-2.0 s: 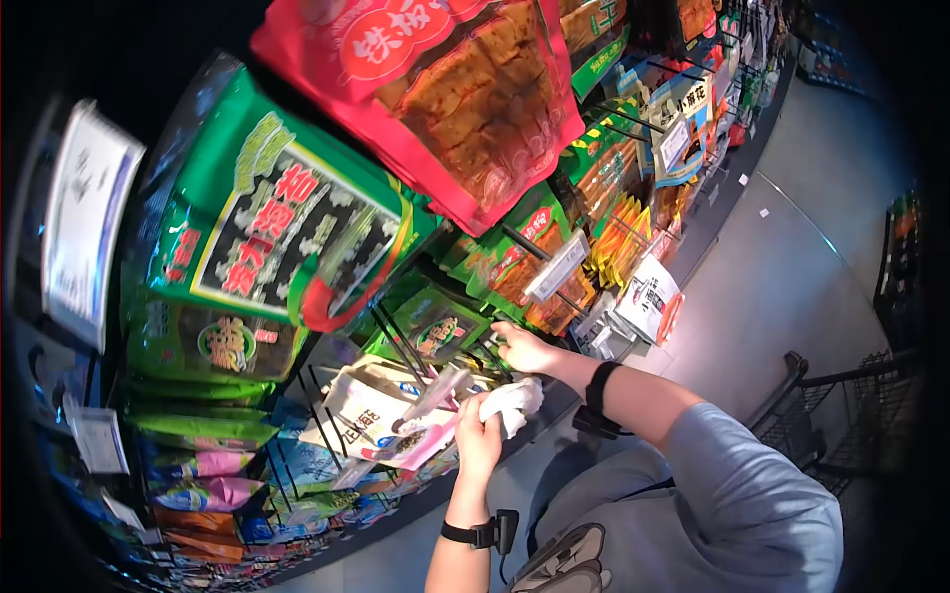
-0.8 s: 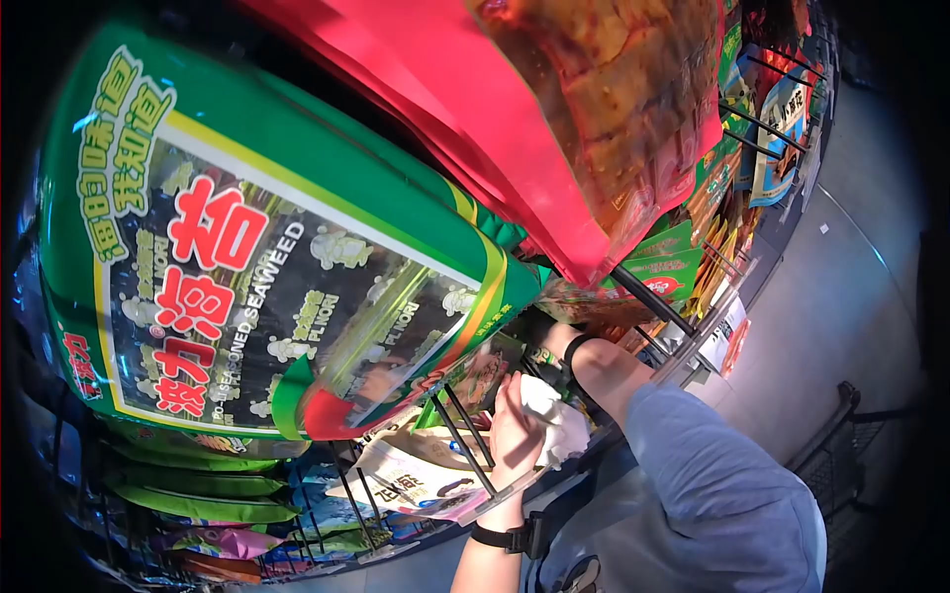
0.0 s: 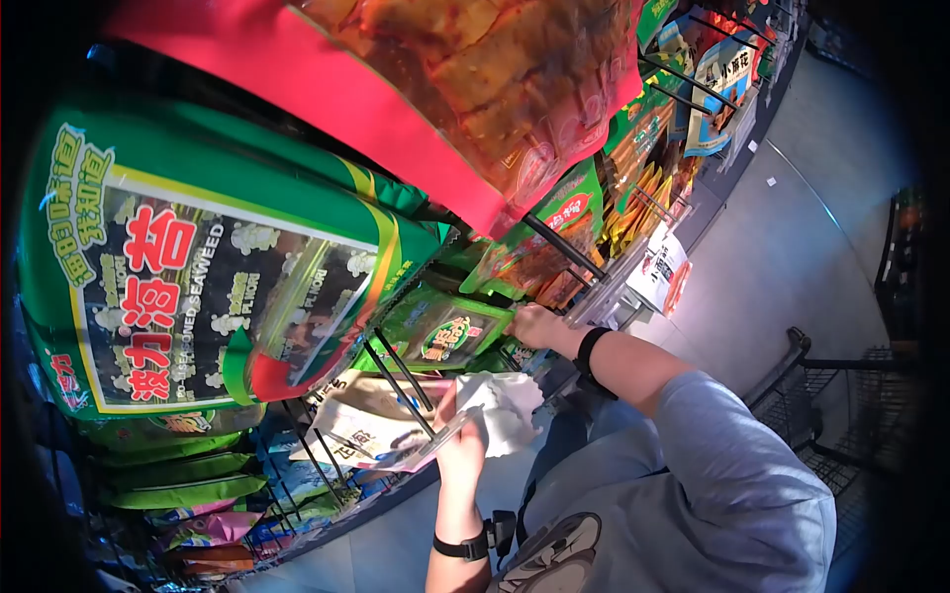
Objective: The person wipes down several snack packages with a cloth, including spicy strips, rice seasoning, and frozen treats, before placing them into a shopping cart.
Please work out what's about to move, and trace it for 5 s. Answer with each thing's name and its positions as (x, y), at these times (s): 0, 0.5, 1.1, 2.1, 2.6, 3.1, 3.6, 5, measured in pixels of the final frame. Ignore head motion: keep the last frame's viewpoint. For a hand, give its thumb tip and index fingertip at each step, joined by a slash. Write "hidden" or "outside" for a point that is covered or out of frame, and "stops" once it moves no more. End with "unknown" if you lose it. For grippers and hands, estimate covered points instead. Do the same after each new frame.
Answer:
white cloth: (502, 411) (504, 478) (513, 469) (526, 469) (527, 468) (530, 466) (562, 420) (572, 358)
left hand: (469, 418)/(460, 382) (477, 488)/(469, 457) (485, 475)/(476, 447) (498, 473)/(490, 447) (498, 471)/(492, 445) (503, 473)/(497, 444) (530, 425)/(513, 372) (548, 357)/(485, 314)
right hand: (510, 328)/(507, 322) (531, 345)/(492, 336) (536, 343)/(520, 317) (562, 316)/(555, 300) (568, 331)/(564, 320) (567, 339)/(551, 319) (611, 221)/(600, 181) (629, 202)/(595, 170)

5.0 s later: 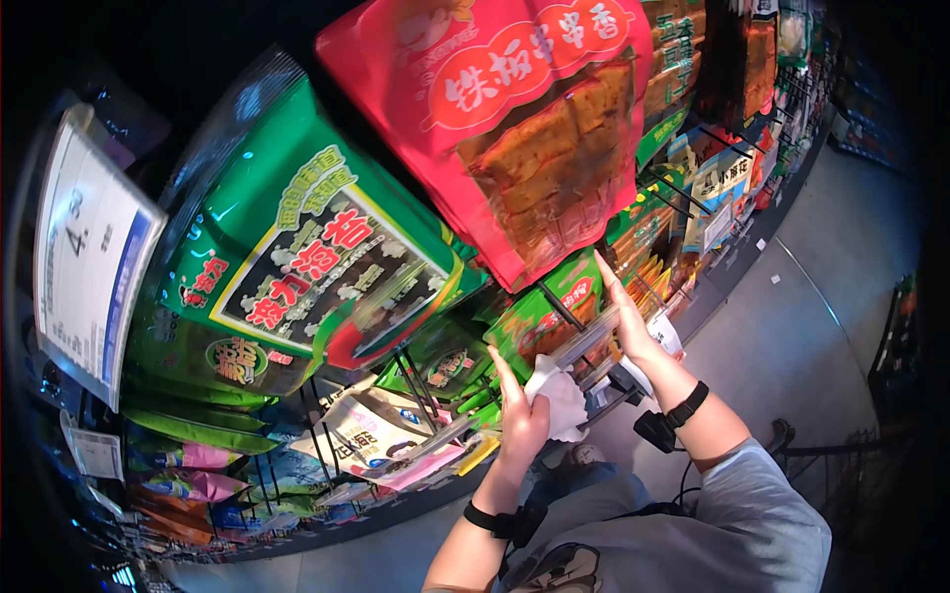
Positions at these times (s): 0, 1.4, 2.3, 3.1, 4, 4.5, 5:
white cloth: (557, 400) (431, 478) (497, 590) outside outside outside outside
cream and pink ZEK seaweed bag: (383, 442) (362, 452) (441, 574) outside outside outside outside
left hand: (537, 397)/(494, 354) (381, 485)/(364, 475) (429, 578)/(426, 543) outside outside outside outside
right hand: (617, 282)/(598, 255) (436, 464)/(416, 435) (504, 581)/(501, 562) outside outside outside outside

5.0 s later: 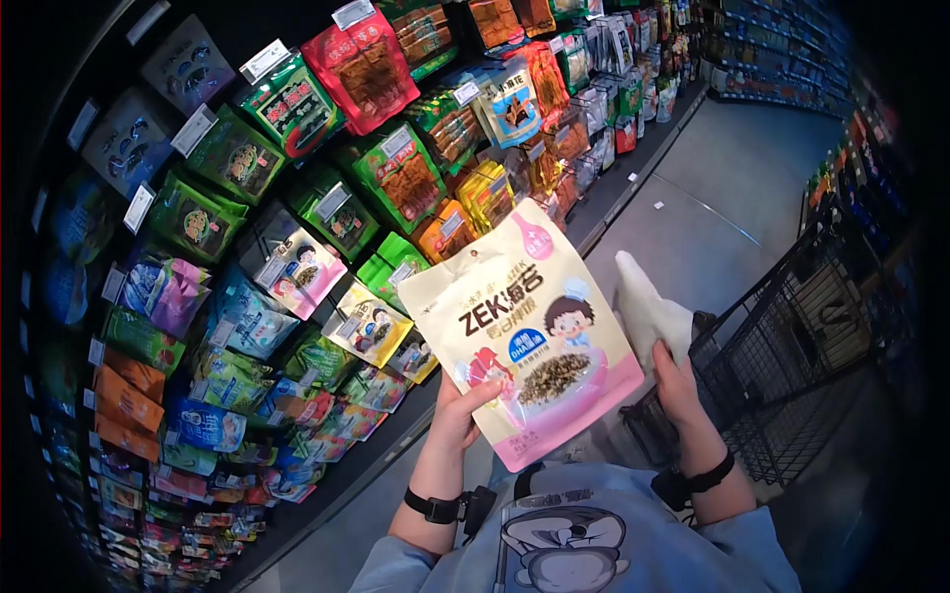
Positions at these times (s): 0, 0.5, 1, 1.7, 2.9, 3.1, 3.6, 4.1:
white cloth: (650, 314) (638, 290) (600, 331) (556, 370) (576, 285) (480, 345) (616, 302) (520, 375)
cream and pink ZEK seaweed bag: (522, 338) (548, 382) (479, 348) (481, 358) (476, 366) (483, 395) (481, 404) (478, 366)
left hand: (498, 384)/(479, 339) (513, 424)/(500, 359) (446, 386)/(450, 363) (454, 380)/(495, 357) (437, 413)/(455, 389) (458, 417)/(477, 396) (438, 428)/(454, 399) (449, 408)/(470, 380)
right hand: (640, 358)/(635, 336) (641, 334)/(622, 321) (605, 346)/(580, 341) (577, 402)/(564, 370) (580, 338)/(561, 284) (492, 426)/(455, 370) (612, 342)/(621, 300) (543, 456)/(507, 389)

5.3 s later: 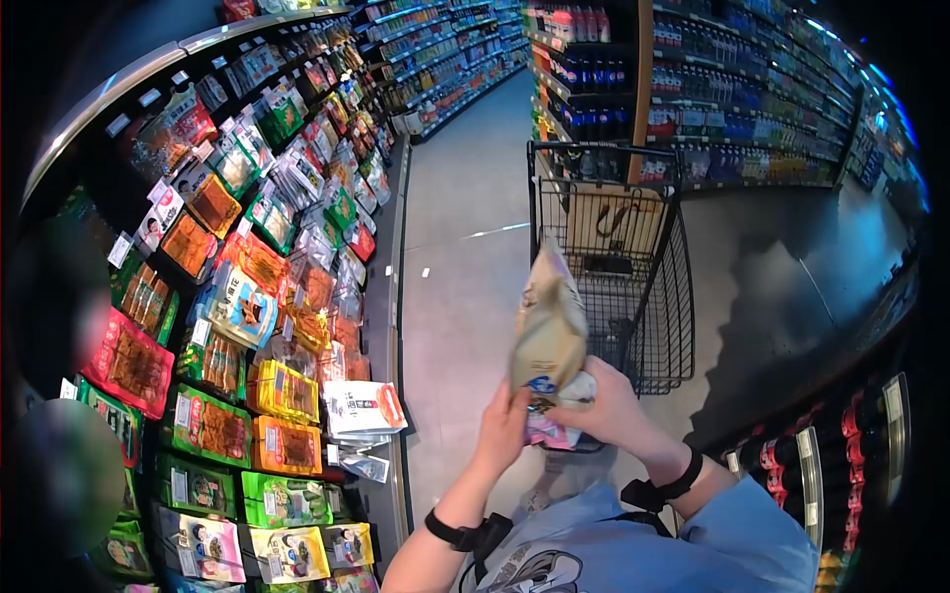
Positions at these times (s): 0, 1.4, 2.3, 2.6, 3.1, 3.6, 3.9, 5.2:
white cloth: (576, 391) (518, 395) (386, 478) (371, 495) (332, 507) (278, 505) (283, 490) outside
cream and pink ZEK seaweed bag: (549, 344) (566, 312) (466, 379) (449, 395) (424, 409) (429, 420) stops
cream and yellow ZEK seaweed bag: (289, 554) (289, 554) (289, 554) (289, 554) (289, 554) (290, 550) (299, 551) outside
black wire shopping cart: (612, 267) (576, 333) (502, 393) (483, 411) (458, 436) (436, 413) stops
left hand: (527, 393)/(523, 370) outside/(357, 592) outside outside outside (272, 573)/(256, 568) (274, 571)/(276, 576) outside
right hand: (560, 396)/(567, 381) (520, 394)/(521, 385) (391, 481)/(386, 474) (375, 497)/(370, 492) (328, 506)/(324, 495) (280, 503)/(267, 487) (284, 486)/(277, 476) outside

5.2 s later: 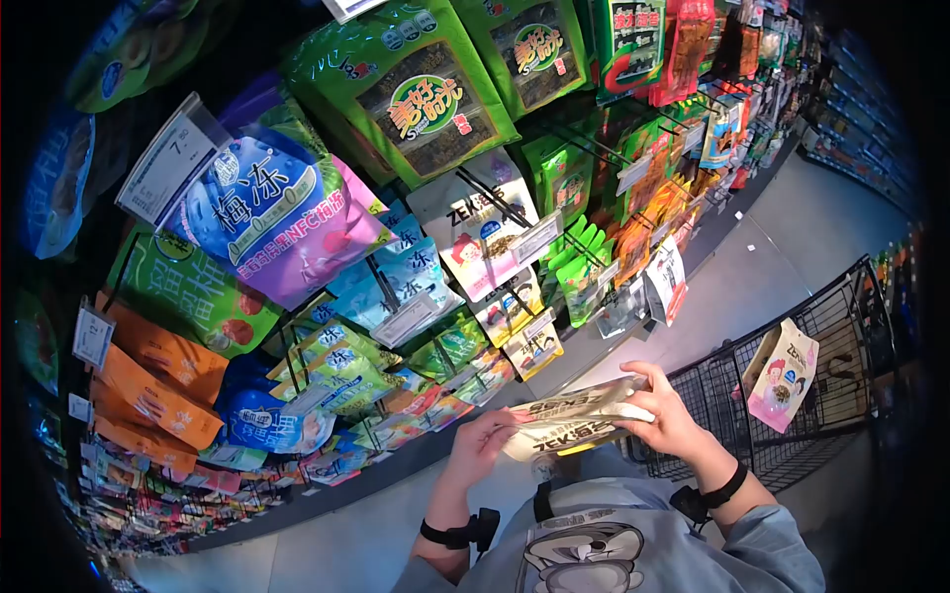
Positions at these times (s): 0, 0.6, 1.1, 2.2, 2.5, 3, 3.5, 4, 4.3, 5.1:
white cloth: (635, 406) (697, 369) (650, 390) (704, 393) (732, 351) (744, 343) (723, 374) (735, 369) (693, 410) (771, 324)
cream and yellow ZEK seaweed bag: (572, 418) (619, 407) (646, 378) (586, 333) (598, 346) (630, 376) (605, 361) (625, 352) (562, 325) (591, 369)
left hand: (512, 434)/(516, 417) (576, 474)/(569, 419) (627, 460)/(615, 415) (619, 434)/(598, 375) (611, 436)/(589, 384) (634, 455)/(623, 399) (599, 451)/(590, 399) (661, 429)/(616, 366) (587, 425)/(600, 372) (570, 412)/(614, 397)
right hand: (624, 425)/(621, 410) (685, 369)/(675, 362) (646, 453)/(628, 406) (715, 436)/(687, 415) (744, 356)/(717, 352) (747, 344)/(717, 339) (738, 363)/(706, 366) (722, 394)/(714, 366) (700, 491)/(685, 460) (764, 369)/(766, 323)

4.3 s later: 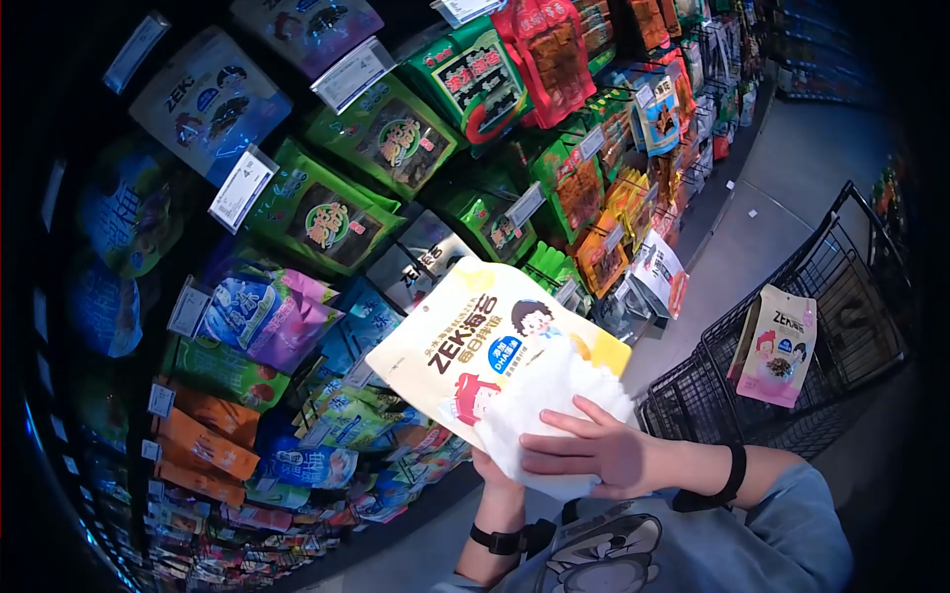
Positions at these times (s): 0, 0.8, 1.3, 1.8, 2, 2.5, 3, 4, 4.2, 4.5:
white cloth: (552, 415) (640, 320) (593, 312) (562, 410) (558, 427) (632, 381) (647, 382) (622, 388) (588, 425) (585, 419)
cream and yellow ZEK seaweed bag: (493, 353) (523, 386) (545, 396) (521, 373) (538, 370) (523, 383) (544, 399) (537, 377) (513, 399) (506, 406)
left hand: (471, 432)/(507, 388) (474, 423)/(513, 409) (498, 422)/(531, 400) (487, 404)/(523, 378) (498, 415)/(530, 394) (476, 412)/(503, 389) (495, 396)/(519, 377) (499, 407)/(494, 381) unknown
right hand: (587, 491)/(532, 460) (642, 367)/(633, 321) (598, 375)/(581, 327) (589, 469)/(550, 438) (582, 478)/(535, 471) (644, 429)/(608, 401) (639, 404)/(618, 372) (596, 420)/(608, 356) (572, 460)/(567, 396) (589, 447)/(574, 398)

